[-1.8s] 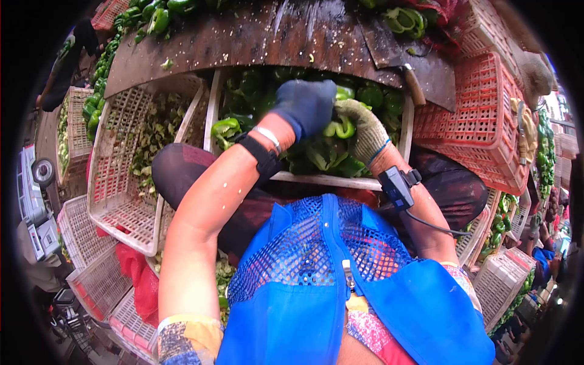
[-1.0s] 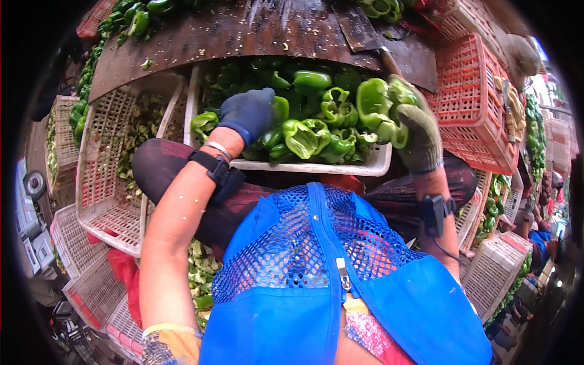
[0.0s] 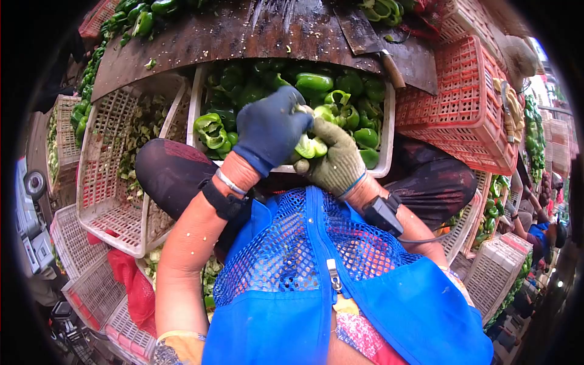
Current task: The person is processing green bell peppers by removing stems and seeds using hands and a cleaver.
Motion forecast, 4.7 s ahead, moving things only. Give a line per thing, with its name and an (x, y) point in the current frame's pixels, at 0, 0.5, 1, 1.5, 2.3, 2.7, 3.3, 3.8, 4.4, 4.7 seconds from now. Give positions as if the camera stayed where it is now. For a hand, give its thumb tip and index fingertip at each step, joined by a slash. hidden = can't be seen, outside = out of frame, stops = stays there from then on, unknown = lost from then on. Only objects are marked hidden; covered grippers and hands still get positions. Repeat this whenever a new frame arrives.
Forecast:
green pepper half: (308, 141) (270, 110) (270, 110) hidden hidden hidden hidden hidden hidden hidden
cut-open green pepper: (381, 10) (381, 10) (391, 7) (337, 63) (327, 69) (343, 81) (283, 128) hidden hidden hidden
oblong green pepper half: hidden outside outside outside outside outside outside outside (318, 42) (303, 130)
left hand: (304, 117)/(296, 103) (109, 95)/(101, 82) (266, 39)/(267, 20) (318, 69)/(307, 68) (309, 68)/(306, 68) (327, 80)/(315, 73) (191, 66)/(179, 68) (173, 73)/(168, 59) (305, 56)/(292, 31) (292, 126)/(275, 121)
right hand: (322, 119)/(300, 112) (365, 96)/(374, 74) (398, 9)/(413, 0) (337, 74)/(337, 54) (341, 89)/(341, 41) (362, 66)/(330, 51) (285, 112)/(267, 103) outside (317, 49)/(319, 25) (308, 132)/(301, 112)

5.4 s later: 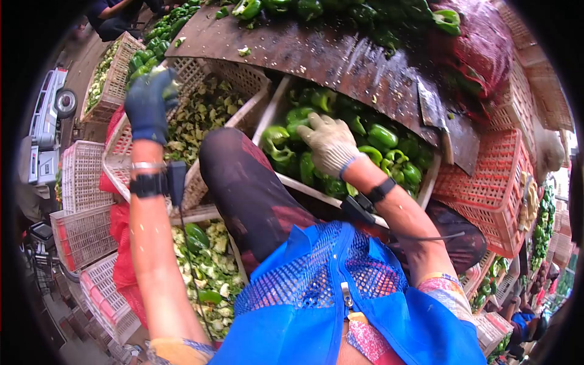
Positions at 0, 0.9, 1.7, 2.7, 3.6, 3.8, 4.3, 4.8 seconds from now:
green pepper half with white core: (446, 21) (446, 19) (407, 95) (409, 110) (412, 192) hidden hidden hidden
glossy green bell pepper: hidden hidden hidden hidden outside outside (358, 3) (382, 95)
left hand: (167, 69)/(167, 72) (227, 60)/(222, 53) (360, 97)/(358, 96) (391, 111)/(391, 85) (237, 62)/(236, 47) outside outside (388, 111)/(385, 75)
right hand: (317, 144)/(304, 127) (453, 27)/(452, 15) (417, 120)/(423, 108) (407, 130)/(400, 114) (371, 196)/(367, 191) (363, 110)/(366, 87) (397, 61)/(396, 57) (395, 101)/(384, 78)

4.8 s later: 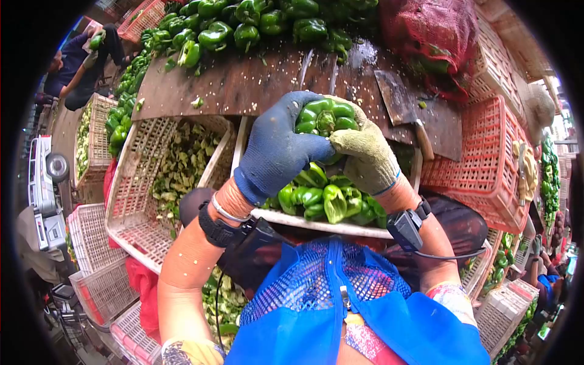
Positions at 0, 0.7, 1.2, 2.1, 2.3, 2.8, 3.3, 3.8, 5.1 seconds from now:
cleaver with wooden handle: (399, 104) (399, 104) (399, 104) (399, 104) (399, 104) (399, 104) (408, 102) (343, 59) (308, 51)
glossy green bell pepper: (326, 123) (268, 152) (343, 168) (335, 170) stops
round green bell pepper: hidden hidden hidden hidden hidden (277, 11) (299, 1) (284, 66) (254, 20)
left hand: (328, 147)/(320, 102) (277, 160)/(274, 132) (336, 187)/(336, 158) (271, 134)/(270, 119) (140, 155)/(128, 148) (277, 28)/(264, 4) (306, 9)/outside (276, 60)/(267, 69) (251, 2)/outside
right hand: (333, 135)/(325, 101) (360, 165)/(362, 133) (353, 169)/(333, 157) (394, 191)/(407, 168) (377, 178)/(395, 159) (412, 168)/(423, 143) (417, 141)/(414, 131) (353, 103)/(357, 74) (342, 75)/(335, 59)

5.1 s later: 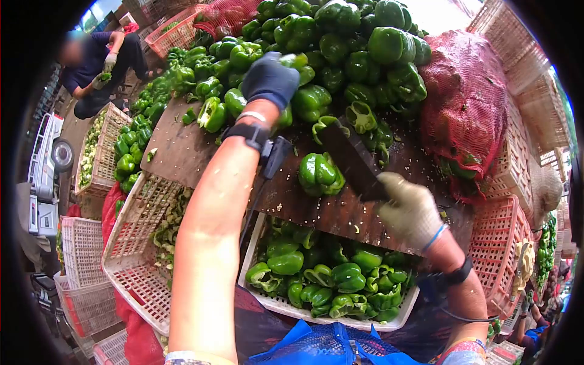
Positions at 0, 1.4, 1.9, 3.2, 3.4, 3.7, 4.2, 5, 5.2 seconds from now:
cleaver with wooden handle: (351, 162) (248, 89) (370, 22) (433, 142) (438, 157) (432, 148) (440, 174) (442, 134) (469, 59)
lobed green bell pepper: (294, 68) (264, 157) (265, 158) (258, 166) stops
large green bell pepper: hidden hidden hidden (422, 158) (425, 175) (422, 165) (424, 180) (403, 216) (403, 216)
left hand: (294, 70)/(280, 56) (263, 166)/(247, 147) (262, 166)/(248, 147) (388, 158)/(388, 142) (380, 154)/(380, 136) (396, 161)/(397, 134) (419, 195)/(427, 175) (368, 200)/(374, 193) (366, 203)/(373, 195)
right hand: (381, 203)/(378, 181) (260, 117)/(268, 109) (382, 54)/(386, 47) (441, 179)/(441, 179) (441, 196)/(442, 192) (433, 192)/(436, 192) (440, 207)/(438, 203) (453, 167)/(449, 165) (462, 97)/(463, 98)

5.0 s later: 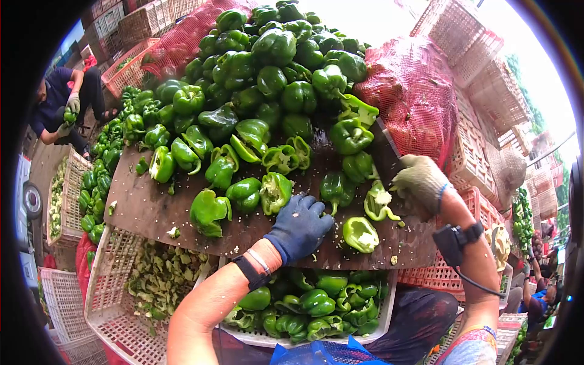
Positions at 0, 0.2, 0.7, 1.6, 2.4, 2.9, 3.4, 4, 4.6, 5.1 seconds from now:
cleaver with wooden handle: (385, 151) (406, 69) (367, 119) (318, 121) (287, 88) (240, 63) (314, 98) (259, 162) (272, 137) (248, 51)
left hand: (320, 229)/(325, 221) (319, 231)/(324, 222) (318, 232)/(323, 222) (319, 234)/(322, 224) (318, 233)/(320, 227) (317, 232)/(318, 228) (318, 234)/(321, 227) (256, 174)/(245, 148) (224, 164)/(219, 150) (219, 166)/(214, 155)
right hand: (400, 181)/(397, 179) (401, 111)/(401, 112) (382, 145)/(380, 142) (331, 150)/(329, 145) (309, 115)/(308, 114) (263, 80)/(266, 76) (333, 131)/(328, 126) (283, 186)/(282, 185) (305, 143)/(305, 139) (275, 89)/(271, 77)

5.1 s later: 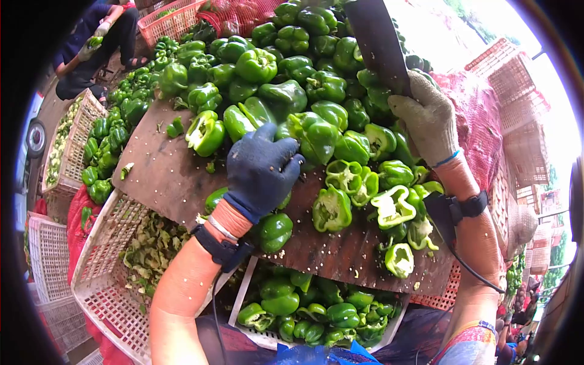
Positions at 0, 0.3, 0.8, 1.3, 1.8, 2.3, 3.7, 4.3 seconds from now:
cleaver with wooden handle: (379, 46) (325, 85) (414, 101) (452, 104) (469, 96) (493, 150) hidden (443, 271)
long green bell pepper: hidden hidden (426, 90) (426, 90) (426, 90) (431, 93) (355, 270) (362, 270)
left hand: (294, 159)/(293, 145) (293, 160)/(293, 146) (293, 154)/(293, 141) (297, 153)/(297, 140) (321, 146)/(328, 127) (421, 84)/(418, 81) (350, 280)/(335, 262) (360, 281)/(350, 252)
right hand: (397, 102)/(392, 85) (352, 106)/(352, 107) (427, 135)/(421, 127) (467, 144)/(471, 145) (467, 116)/(464, 117) (488, 175)/(484, 172) (373, 287)/(372, 283) (439, 285)/(437, 285)

